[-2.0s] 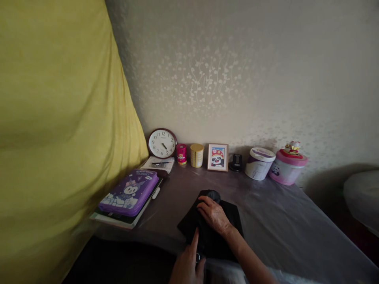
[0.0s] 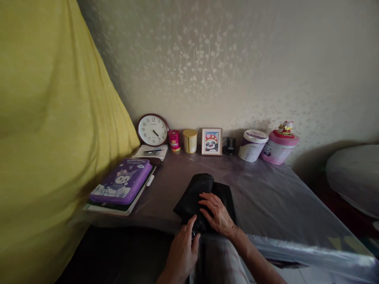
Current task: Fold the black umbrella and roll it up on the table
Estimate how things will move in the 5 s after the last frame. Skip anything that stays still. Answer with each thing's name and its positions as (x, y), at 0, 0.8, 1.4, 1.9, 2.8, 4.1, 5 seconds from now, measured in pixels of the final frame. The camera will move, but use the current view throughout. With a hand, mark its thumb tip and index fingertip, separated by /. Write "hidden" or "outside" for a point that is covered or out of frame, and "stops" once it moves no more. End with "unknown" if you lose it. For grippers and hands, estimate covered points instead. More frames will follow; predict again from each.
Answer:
left hand: (195, 233)/(195, 217) (194, 232)/(192, 216) (194, 232)/(192, 215) (195, 231)/(193, 215) (195, 233)/(193, 214) (194, 234)/(190, 209) (194, 233)/(188, 210)
right hand: (203, 208)/(199, 202) (207, 184)/(203, 181) (235, 198)/(233, 194) (229, 198)/(230, 192) (201, 187)/(206, 177) (200, 192)/(196, 190) (211, 179)/(209, 174)

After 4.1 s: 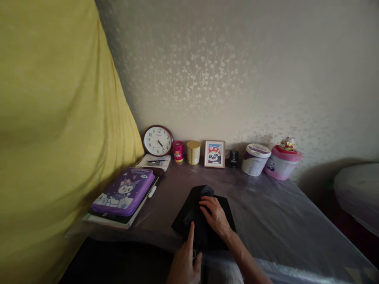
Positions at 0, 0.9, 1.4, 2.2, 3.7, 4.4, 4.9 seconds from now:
right hand: (202, 206)/(198, 204) (213, 193)/(211, 188) (229, 207)/(227, 204) (225, 212)/(224, 206) (198, 208)/(195, 200) (204, 210)/(199, 205) (205, 200)/(200, 195)

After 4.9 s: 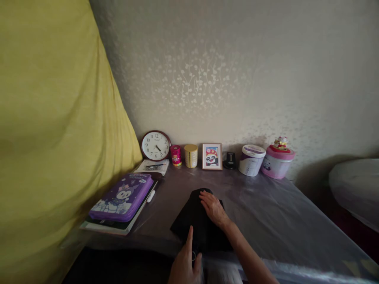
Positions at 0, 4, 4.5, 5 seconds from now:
black folding umbrella: (200, 222) (204, 225) (207, 226) (210, 228)
right hand: (203, 201)/(198, 197) (201, 216)/(210, 210) (210, 216)/(210, 212) (208, 216)/(211, 213)

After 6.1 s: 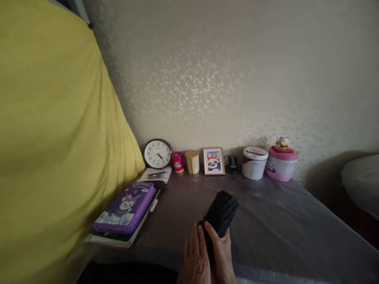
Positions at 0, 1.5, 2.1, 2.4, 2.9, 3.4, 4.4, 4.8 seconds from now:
black folding umbrella: (216, 222) (223, 250) (218, 250) (210, 255) (215, 264) (222, 264) (231, 262) (231, 259)
left hand: (199, 250)/(202, 229) (221, 259)/(230, 266) (216, 262)/outside (205, 263)/outside (220, 270)/(214, 261) (232, 277)/(218, 237) outside/(219, 248) outside/(220, 244)
right hand: (207, 222)/(214, 218) (247, 222)/(227, 219) (244, 254)/(236, 263) (257, 263)/(251, 278) (276, 279)/outside (264, 272)/(247, 274) (228, 248)/(223, 248) (229, 243)/(223, 239)

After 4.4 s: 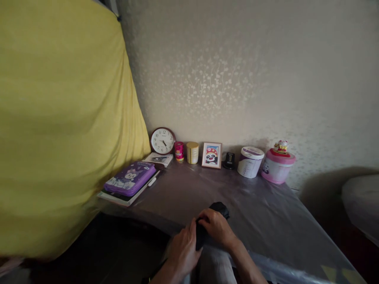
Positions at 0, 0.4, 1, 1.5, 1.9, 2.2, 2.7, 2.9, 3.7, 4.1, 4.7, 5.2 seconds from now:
black folding umbrella: (203, 230) (203, 227) (203, 225) (203, 222) (207, 221) (205, 210) (203, 209) (203, 210) (204, 214) (196, 209) (192, 209) (188, 206)
right hand: (203, 219)/(199, 218) (204, 215)/(200, 212) (221, 214)/(216, 211) (208, 210)/(208, 206) (213, 204)/(214, 203) (227, 207)/(226, 203) (232, 211)/(232, 209) (228, 211)/(226, 210) (234, 214)/(232, 213) (238, 215)/(237, 214) stops

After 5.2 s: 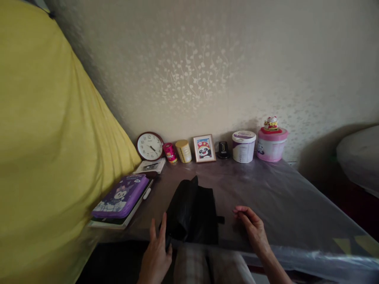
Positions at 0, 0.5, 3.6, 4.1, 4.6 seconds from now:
black folding umbrella: (188, 212) (181, 203) (217, 214) (216, 215) (217, 218)
left hand: (165, 243)/(166, 216) (172, 235)/(168, 220) unknown
right hand: (239, 211)/(237, 209) (240, 212)/(237, 210) (256, 224)/(253, 226) (262, 215)/(257, 213) (216, 180)/(208, 174)

